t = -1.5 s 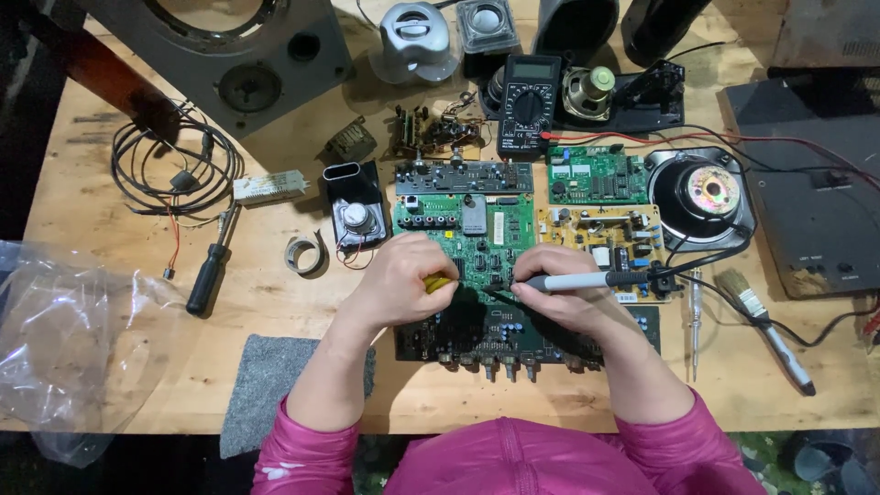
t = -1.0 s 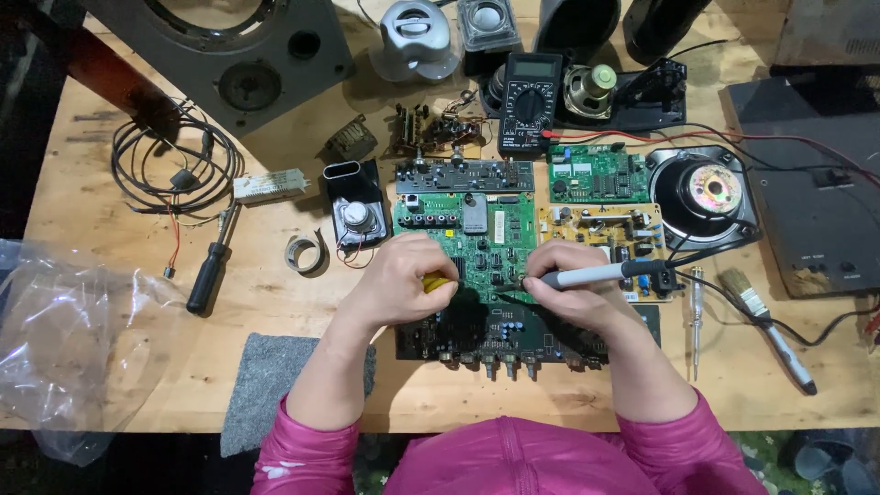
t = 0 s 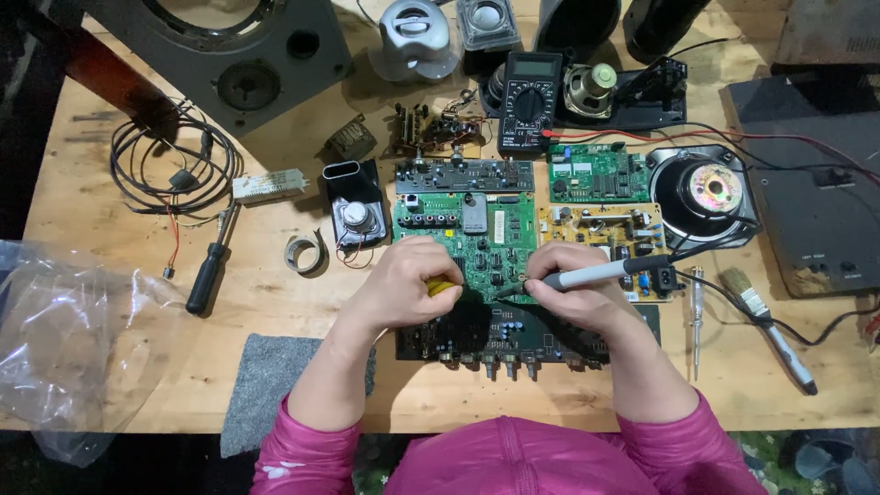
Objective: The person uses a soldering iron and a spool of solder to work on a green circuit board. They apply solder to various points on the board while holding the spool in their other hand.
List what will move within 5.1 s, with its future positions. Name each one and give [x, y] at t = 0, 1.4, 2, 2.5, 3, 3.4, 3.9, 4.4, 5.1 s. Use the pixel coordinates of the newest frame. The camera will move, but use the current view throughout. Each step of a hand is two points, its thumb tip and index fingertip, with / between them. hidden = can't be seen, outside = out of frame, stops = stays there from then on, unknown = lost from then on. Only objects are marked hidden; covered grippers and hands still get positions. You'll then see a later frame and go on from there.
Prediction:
gray and white soldering iron: [584, 275] [583, 274] [585, 274] [586, 273] [594, 269] [589, 271] [590, 271] [600, 269] [608, 258]
yellow solder spool: [441, 287] [444, 286] [451, 288] [452, 290] [454, 290] [457, 291] [462, 294] [463, 294] [451, 287]
left hand: [461, 287]/[458, 287] [464, 285]/[459, 286] [468, 289]/[465, 289] [472, 292]/[466, 291] [474, 291]/[471, 291] [476, 292]/[472, 292] [481, 295]/[479, 295] [483, 295]/[481, 295] [471, 283]/[467, 282]
right hand: [526, 278]/[530, 287] [527, 277]/[529, 286] [532, 276]/[533, 286] [532, 277]/[534, 287] [540, 275]/[542, 285] [537, 276]/[539, 286] [541, 277]/[541, 287] [550, 272]/[550, 283] [566, 255]/[562, 262]

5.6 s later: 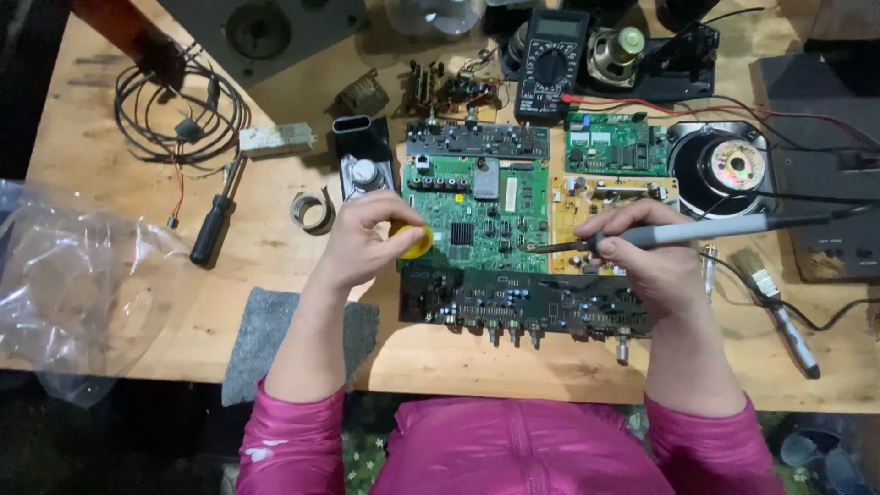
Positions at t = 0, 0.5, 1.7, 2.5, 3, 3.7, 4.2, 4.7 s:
gray and white soldering iron: [657, 237] [585, 272] [570, 279] [565, 281] [559, 284] [527, 299] [509, 314] [510, 312]
yellow solder spool: [411, 241] [410, 274] [405, 272] [401, 272] [397, 271] [365, 279] stops
left hand: [424, 227]/[424, 221] [424, 265]/[423, 259] [419, 262]/[419, 259] [414, 263]/[414, 260] [413, 263]/[411, 261] [377, 268]/[378, 266] stops
right hand: [598, 239]/[610, 230] [517, 267]/[530, 263] [507, 272]/[515, 274] [501, 274]/[511, 273] [497, 275]/[505, 274] [469, 293]/[480, 290] [454, 304]/[463, 302] [453, 305]/[464, 303]

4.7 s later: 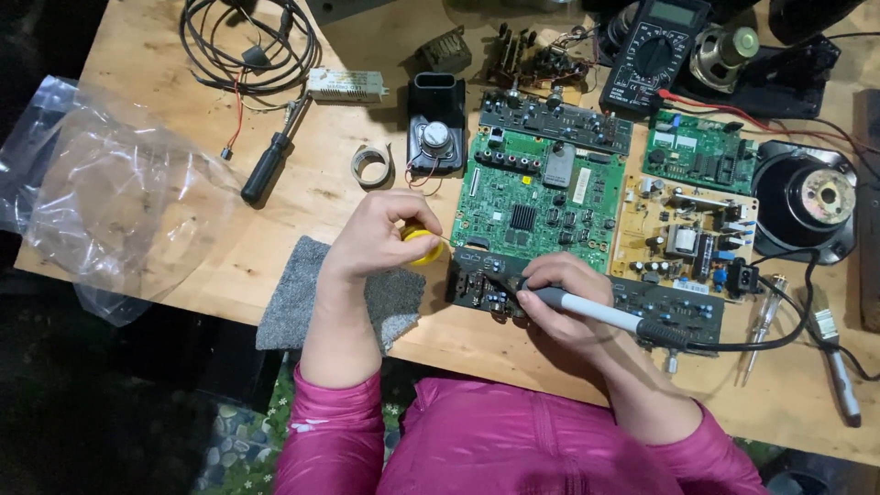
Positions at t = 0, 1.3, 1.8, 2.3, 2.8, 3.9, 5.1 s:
yellow solder spool: [422, 246] [411, 253] [422, 256] [430, 251] [432, 254] [439, 261] [439, 253]
left hand: [436, 239]/[439, 235] [429, 246]/[432, 242] [440, 251]/[442, 249] [447, 253]/[450, 251] [451, 261]/[449, 259] [458, 264]/[457, 260] [462, 256]/[458, 248]
right hand: [520, 288]/[530, 289] [523, 292]/[531, 290] [527, 291]/[535, 289] [530, 288]/[532, 288] [531, 290]/[535, 289] [532, 298]/[532, 296] [670, 366]/[667, 357]

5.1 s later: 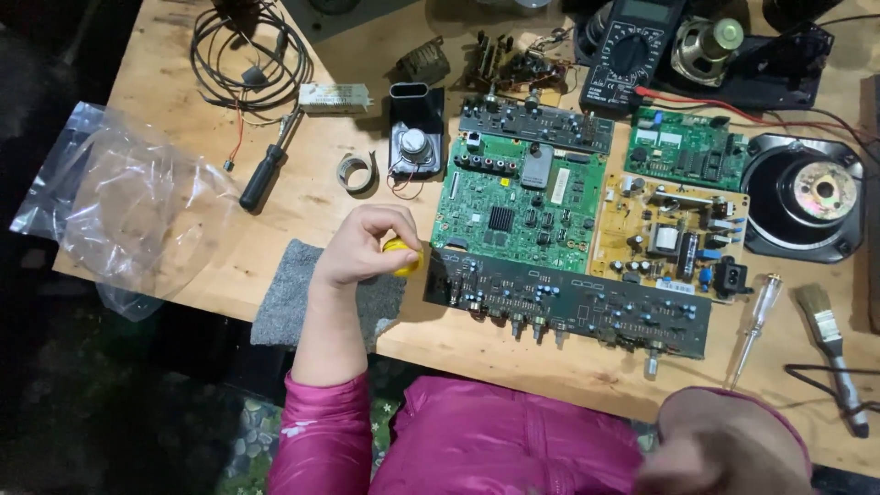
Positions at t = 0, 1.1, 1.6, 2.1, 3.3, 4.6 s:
gray and white soldering iron: hidden [583, 300] [584, 318] [579, 320] [628, 257] [589, 263]
yellow solder spool: [401, 257] [404, 299] [403, 303] [406, 312] [431, 262] [421, 262]
left hand: [423, 260]/[420, 252] [413, 287]/[408, 283] [414, 289]/[410, 289] [418, 302]/[413, 303] [445, 256]/[447, 245] [443, 255]/[440, 243]
right hand: [653, 371]/[651, 362] [513, 285]/[522, 288] [522, 291]/[529, 298] [515, 300]/[522, 302] [549, 261]/[568, 258] [524, 271]/[537, 267]

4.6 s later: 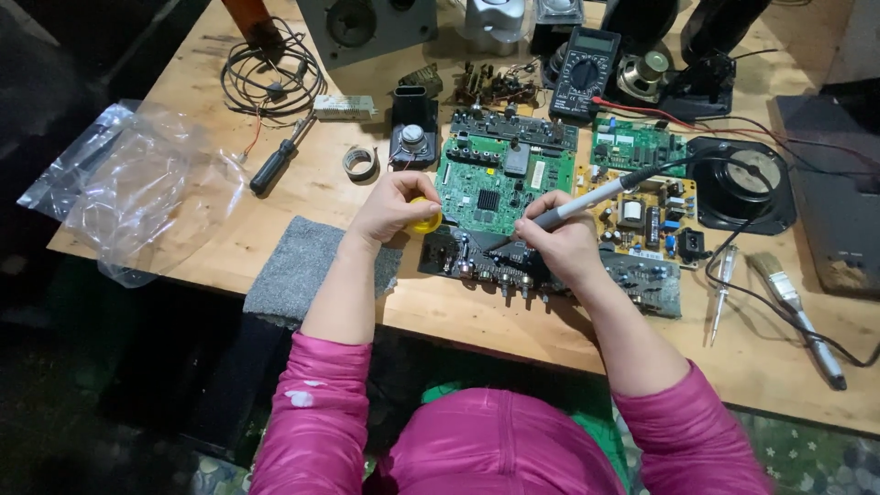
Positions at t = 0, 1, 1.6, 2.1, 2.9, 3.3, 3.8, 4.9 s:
gray and white soldering iron: [575, 206] [583, 202] [574, 209] [561, 215] [574, 210] [579, 209] [583, 205] [599, 200]
yellow solder spool: [424, 216] [432, 221] [426, 221] [420, 225] [427, 226] [431, 227] [436, 223] [451, 228]
left hand: [444, 208]/[442, 198] [450, 209]/[446, 200] [445, 209]/[442, 200] [441, 214]/[436, 207] [446, 215]/[443, 207] [452, 217]/[448, 207] [453, 210]/[451, 202] [470, 216]/[466, 207]
right hand: [517, 220]/[529, 216] [527, 219]/[535, 213] [516, 227]/[525, 220] [505, 237]/[514, 228] [510, 231]/[518, 222] [517, 230]/[526, 220] [527, 226]/[531, 218] [545, 217]/[548, 213]

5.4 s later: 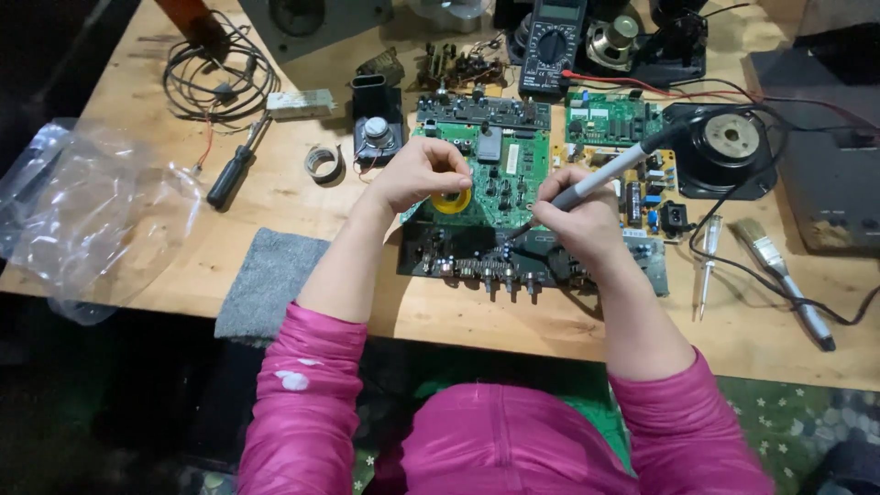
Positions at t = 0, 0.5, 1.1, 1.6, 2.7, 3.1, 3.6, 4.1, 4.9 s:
gray and white soldering iron: [593, 182] [592, 183] [582, 191] [607, 183] [611, 183] [615, 179] [620, 178] [581, 197] [574, 200]
left hand: [475, 188]/[471, 178] [472, 193]/[469, 184] [472, 200]/[469, 192] [476, 182]/[473, 178] [477, 188]/[473, 184] [483, 185]/[482, 181] [480, 186]/[477, 181] [473, 212]/[472, 203] [472, 219]/[469, 211]
right hand: [533, 206]/[539, 200] [529, 208]/[542, 203] [527, 215]/[535, 209] [544, 201]/[554, 198] [543, 202]/[556, 200] [557, 197]/[563, 192] [551, 198]/[564, 195] [524, 228]/[531, 221] [521, 234]/[525, 227]

